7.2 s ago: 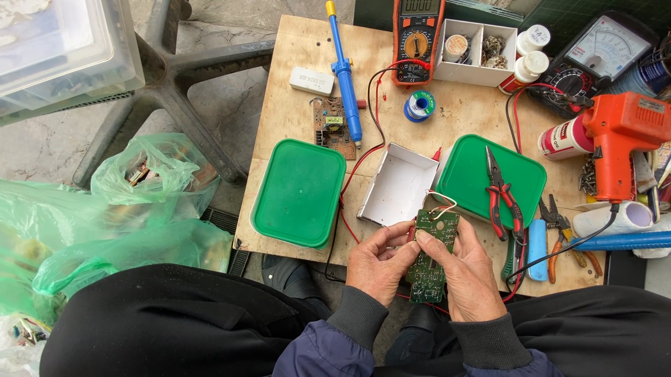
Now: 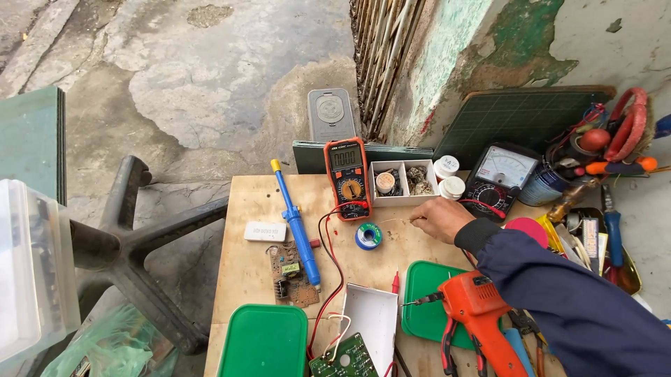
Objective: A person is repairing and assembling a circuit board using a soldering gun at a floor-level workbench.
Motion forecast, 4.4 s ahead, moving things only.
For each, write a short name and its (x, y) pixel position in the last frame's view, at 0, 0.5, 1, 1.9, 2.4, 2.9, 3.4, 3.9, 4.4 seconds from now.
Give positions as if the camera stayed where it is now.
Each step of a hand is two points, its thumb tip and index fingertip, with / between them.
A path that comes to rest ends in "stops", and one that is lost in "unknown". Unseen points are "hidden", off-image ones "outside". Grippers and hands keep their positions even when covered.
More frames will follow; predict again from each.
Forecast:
orange soldering gun: (475, 304) (475, 304) (474, 300) (484, 237) (485, 239) (487, 241) (491, 241) stops
right hand: (412, 221)/(410, 224) (433, 225)/(432, 211) (480, 326)/(491, 344) (474, 275)/(479, 285) (474, 276)/(475, 290) (475, 276)/(475, 286) (477, 276)/(476, 280) (476, 275)/(477, 279) (480, 275)/(478, 274)

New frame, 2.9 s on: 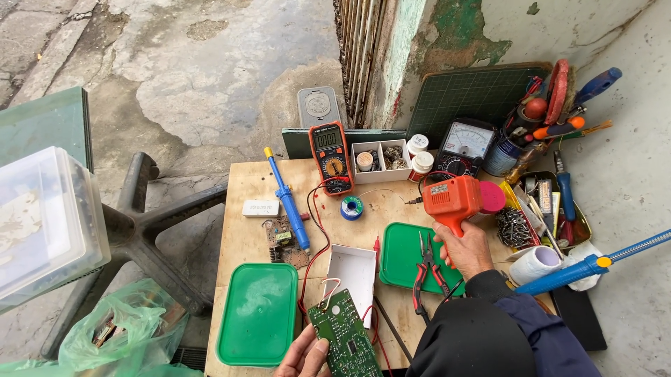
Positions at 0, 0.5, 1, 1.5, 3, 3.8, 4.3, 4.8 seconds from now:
green circuit board: (346, 335) (346, 335) (346, 335) (346, 335) (351, 320) (339, 322) stops
orange soldering gun: (452, 201) (455, 201) (456, 201) (459, 203) (443, 308) (431, 319) stops
left hand: (326, 344)/(316, 326) (325, 343)/(317, 325) (326, 343)/(318, 325) (327, 343)/(318, 324) (322, 322)/(320, 309) stops
right hand: (436, 224)/(438, 234) (437, 223)/(438, 229) (436, 223)/(439, 228) (440, 223)/(440, 225) (396, 340)/(393, 337) (387, 351)/(390, 335) (386, 350)/(389, 341) (389, 353)/(390, 345)

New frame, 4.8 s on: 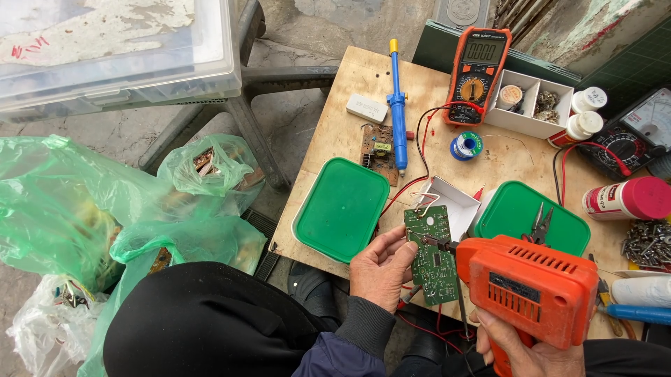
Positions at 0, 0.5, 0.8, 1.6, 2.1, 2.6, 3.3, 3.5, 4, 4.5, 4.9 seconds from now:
orange soldering gun: (525, 292) (524, 292) (524, 292) (523, 292) (538, 295) (532, 293) (525, 294) stops
right hand: (484, 307)/(484, 299) (485, 308)/(483, 302) (484, 308)/(485, 300) (483, 308)/(483, 302) (492, 303)/(478, 304) (487, 302)/(479, 306) (487, 308)/(484, 299) (484, 308)/(483, 298) (484, 309)/(498, 267) (484, 310)/(497, 264) (484, 309)/(482, 299)

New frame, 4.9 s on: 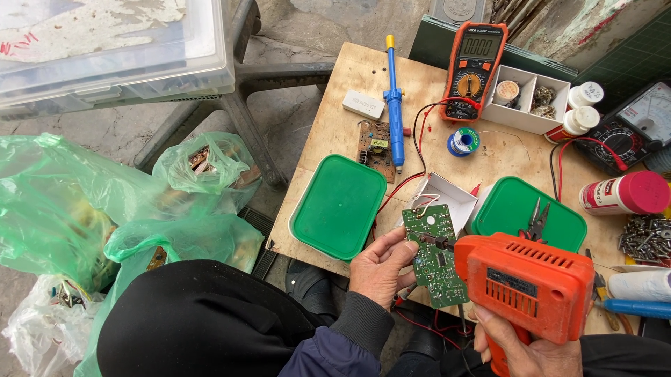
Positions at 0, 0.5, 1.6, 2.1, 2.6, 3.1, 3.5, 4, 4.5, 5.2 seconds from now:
green circuit board: (435, 256) (437, 256) (437, 256) (437, 256) (437, 256) (440, 258) (446, 260) stops
orange soldering gun: (522, 289) (530, 290) (525, 290) (526, 290) (525, 290) (541, 291) (570, 281) (602, 280) (594, 277) (586, 275)
right hand: (482, 305)/(480, 295) (486, 298)/(477, 302) (484, 304)/(487, 289) (485, 304)/(491, 281) (484, 307)/(487, 283) (492, 303)/(478, 298) (522, 294)/(492, 295) (566, 285)/(540, 273) (561, 281)/(522, 286) (546, 284)/(509, 288)

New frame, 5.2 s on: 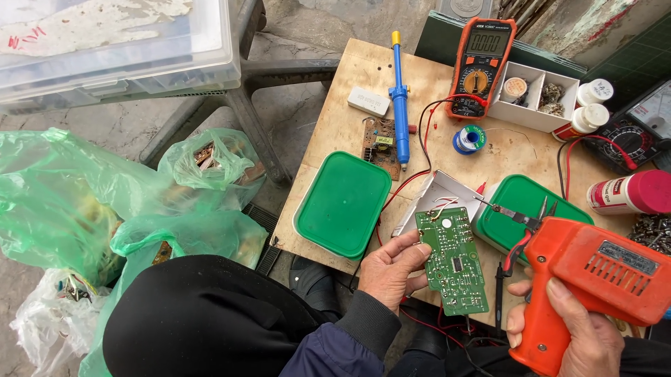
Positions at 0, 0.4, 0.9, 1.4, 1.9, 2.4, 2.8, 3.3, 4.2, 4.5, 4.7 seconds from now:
green circuit board: (452, 261) (453, 261) (452, 260) (451, 259) (451, 255) (450, 252) (450, 252) (448, 251) (433, 247) stops
orange soldering gun: (596, 274) (588, 274) (591, 276) (588, 273) (573, 274) (573, 274) (573, 273) (557, 294) (532, 306) stops
left hand: (427, 248)/(422, 234) (428, 247)/(423, 234) (426, 247)/(421, 234) (426, 248)/(420, 233) (425, 247)/(419, 230) (424, 248)/(418, 228) (430, 259)/(415, 229) (428, 255)/(417, 226) (420, 251)/(406, 221) stops
right hand: (554, 283)/(516, 286) (546, 284)/(523, 270) (550, 286)/(526, 271) (535, 282)/(518, 279) (526, 283)/(512, 264) (527, 284)/(515, 263) (528, 283)/(516, 263) (501, 302)/(491, 297) (482, 312)/(470, 318) (481, 315)/(469, 326) (479, 314)/(469, 325)

